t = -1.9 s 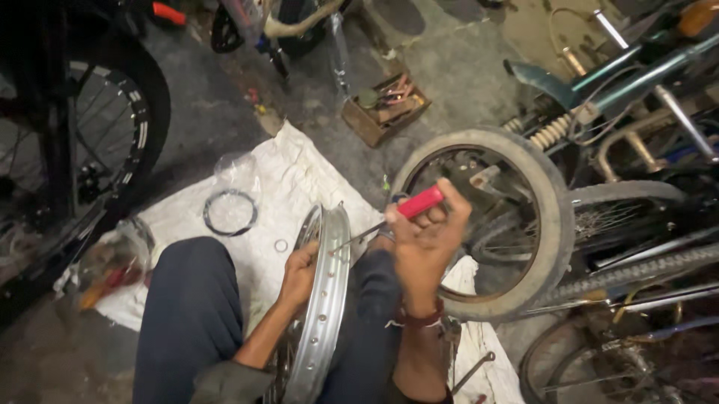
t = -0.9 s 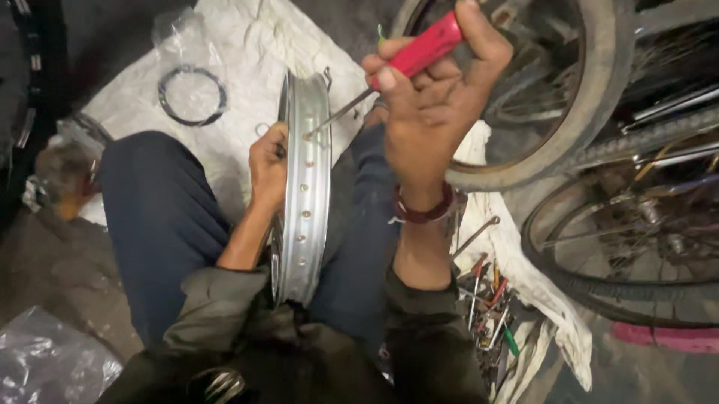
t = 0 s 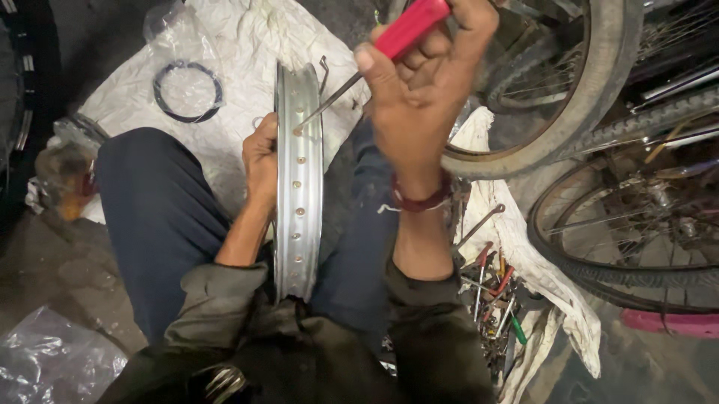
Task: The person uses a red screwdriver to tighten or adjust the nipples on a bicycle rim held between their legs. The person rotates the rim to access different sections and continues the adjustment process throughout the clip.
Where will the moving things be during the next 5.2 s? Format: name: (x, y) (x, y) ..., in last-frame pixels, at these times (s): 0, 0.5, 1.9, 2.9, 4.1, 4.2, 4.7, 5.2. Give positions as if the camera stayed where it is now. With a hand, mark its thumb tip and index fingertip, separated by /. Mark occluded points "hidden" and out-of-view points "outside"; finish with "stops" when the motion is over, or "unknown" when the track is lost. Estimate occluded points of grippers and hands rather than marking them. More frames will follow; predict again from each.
red-handled screwdriver: (380, 54) (362, 57) (479, 68) (419, 81) (368, 105) (368, 105) (365, 110) (359, 109)
silver spoked bicycle rim: (298, 182) (298, 177) (297, 186) (295, 145) (302, 145) stops
left hand: (300, 139)/(303, 131) (301, 141)/(308, 133) (300, 138)/(307, 129) (305, 159)/(307, 139) (313, 154)/(322, 138) (314, 155)/(323, 140) stops
right hand: (360, 47)/outside (362, 36)/outside (489, 42)/(560, 12) (454, 75)/(489, 26) (394, 120)/(455, 31) (392, 122)/(455, 31) (392, 121)/(461, 32) (384, 119)/(453, 35)

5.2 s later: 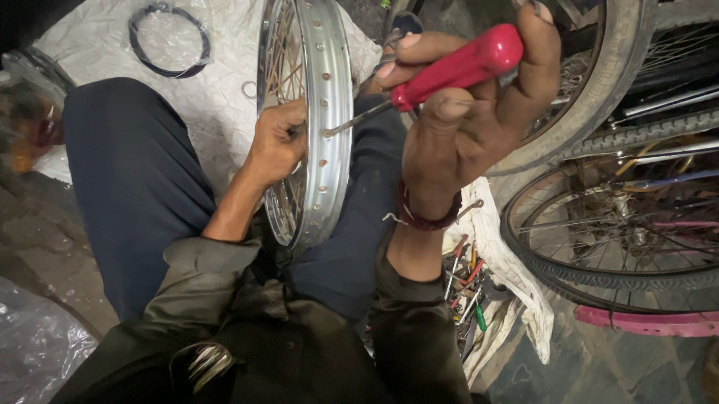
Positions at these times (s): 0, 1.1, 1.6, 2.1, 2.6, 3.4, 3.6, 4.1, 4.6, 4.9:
red-handled screwdriver: (420, 88) (391, 58) (392, 52) (380, 56) (380, 78) (377, 69) (419, 58) (462, 87) (526, 69) (452, 55)
silver spoked bicycle rim: (306, 121) (307, 121) (300, 125) (312, 127) (312, 126) (313, 129) (310, 134) (319, 138) (300, 130) (294, 123)
left hand: (319, 134)/(333, 119) (312, 144)/(337, 124) (306, 135)/(319, 121) (321, 157)/(335, 138) (321, 146)/(333, 127) (322, 158)/(330, 148) (325, 158)/(335, 149) (328, 146)/(338, 136) (314, 119)/(320, 111) (301, 114)/(313, 101)
right hand: (453, 102)/(530, 24) (367, 66)/(463, 1) (367, 48)/(469, 4) (356, 47)/outside (365, 89)/outside (389, 33)/outside (397, 21)/outside (457, 39)/(504, 11) (584, 52)/(643, 18) (533, 37)/outside

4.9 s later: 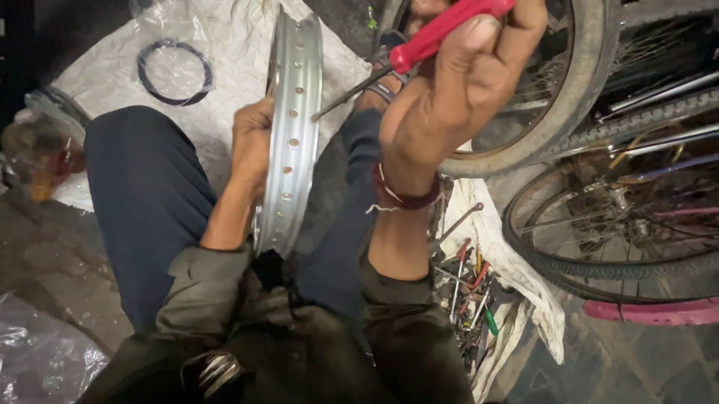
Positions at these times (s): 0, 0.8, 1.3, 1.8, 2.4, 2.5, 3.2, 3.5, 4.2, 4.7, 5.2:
red-handled screwdriver: (411, 54) (408, 51) (401, 49) (397, 49) (370, 36) (370, 33) (365, 30) (373, 27) (387, 52) (373, 44) (384, 31)
left hand: (295, 128)/(304, 114) (297, 130)/(305, 111) (298, 128)/(303, 106) (297, 129)/(304, 114) (295, 128)/(299, 99) (295, 129)/(301, 106) (297, 132)/(301, 111) (293, 130)/(302, 109) (298, 137)/(303, 118) (297, 131)/(302, 118) (301, 132)/(307, 125)
right hand: (481, 28)/outside (475, 15)/(493, 6) (470, 14)/outside (452, 13)/outside (368, 1)/outside (357, 9)/outside (365, 4)/outside (364, 20)/outside (451, 8)/outside outside outside

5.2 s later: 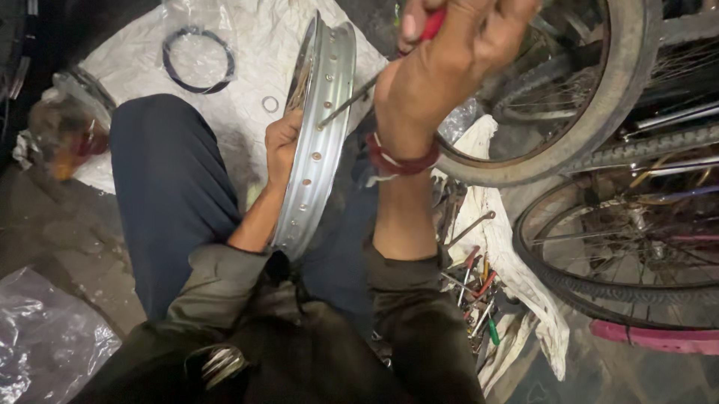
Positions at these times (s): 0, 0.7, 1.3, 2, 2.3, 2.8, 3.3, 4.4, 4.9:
red-handled screwdriver: (413, 43) (405, 81) (433, 65) (416, 75) (408, 54) (414, 79) (409, 82) (455, 109) (453, 114)
silver spoked bicycle rim: (312, 137) (306, 140) (311, 137) (313, 135) (316, 132) (312, 139) (312, 142) (316, 147) (319, 150)
left hand: (317, 135)/(324, 129) (309, 133)/(322, 124) (310, 131)/(320, 129) (313, 136)/(325, 128) (315, 134)/(329, 126) (314, 134)/(322, 134) (313, 130)/(326, 126) (331, 131)/(333, 128) (333, 137)/(340, 134)
right hand: outside (496, 14)/(466, 17) (524, 33)/(489, 26) (520, 28)/(486, 18) (504, 19)/outside (507, 39)/(488, 8) (483, 47)/(487, 14) (580, 133)/(574, 64) (588, 129)/(557, 58)

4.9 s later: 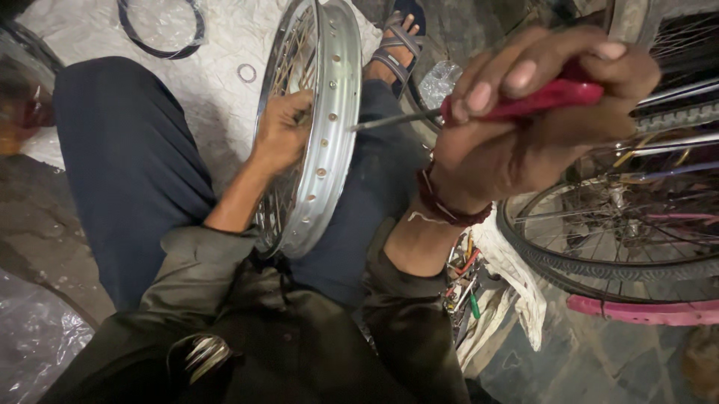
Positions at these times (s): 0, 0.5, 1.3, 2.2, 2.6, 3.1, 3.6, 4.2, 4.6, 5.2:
red-handled screwdriver: (472, 109) (466, 108) (429, 87) (453, 86) (469, 97) (456, 93) (445, 80) (437, 70) (441, 60) (438, 62)
silver spoked bicycle rim: (308, 129) (307, 128) (299, 127) (298, 135) (301, 117) (304, 118) (307, 118) (302, 117) stops
left hand: (324, 115)/(331, 113) (311, 100)/(312, 80) (297, 89)/(305, 89) (309, 104)/(313, 91) (304, 105)/(306, 105) (308, 103)/(304, 106) (309, 102)/(308, 101) (308, 104)/(314, 88) (309, 101)/(317, 87) (305, 96)/(315, 86)
right hand: (622, 137)/(602, 56) (639, 119)/(635, 12) (554, 24)/outside (600, 71)/(574, 22) (617, 119)/(598, 62) (598, 115)/(588, 52) (510, 93)/(548, 22) (446, 63)/outside (437, 46)/(555, 23) (421, 48)/(567, 19)

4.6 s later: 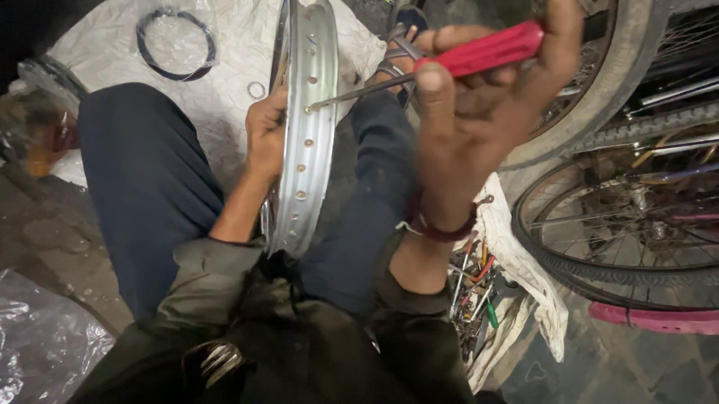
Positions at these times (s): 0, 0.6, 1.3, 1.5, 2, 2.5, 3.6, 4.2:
red-handled screwdriver: (427, 70) (423, 72) (430, 66) (436, 94) (432, 118) (438, 129) (446, 100) (444, 101)
silver spoked bicycle rim: (301, 128) (299, 126) (300, 128) (308, 147) (302, 170) (301, 171) (307, 131) (310, 137)
left hand: (309, 113)/(316, 100) (304, 109)/(314, 99) (298, 104)/(302, 84) (313, 117)/(321, 92) (315, 131)/(324, 106) (315, 138)/(319, 109) (311, 113)/(318, 91) (316, 117)/(323, 97)
right hand: (422, 56)/(540, 27) (406, 59)/(551, 22) (430, 90)/(542, 40) (437, 89)/(551, 33) (441, 115)/(521, 56) (445, 136)/(515, 91) (451, 83)/(534, 43) (441, 106)/(523, 38)

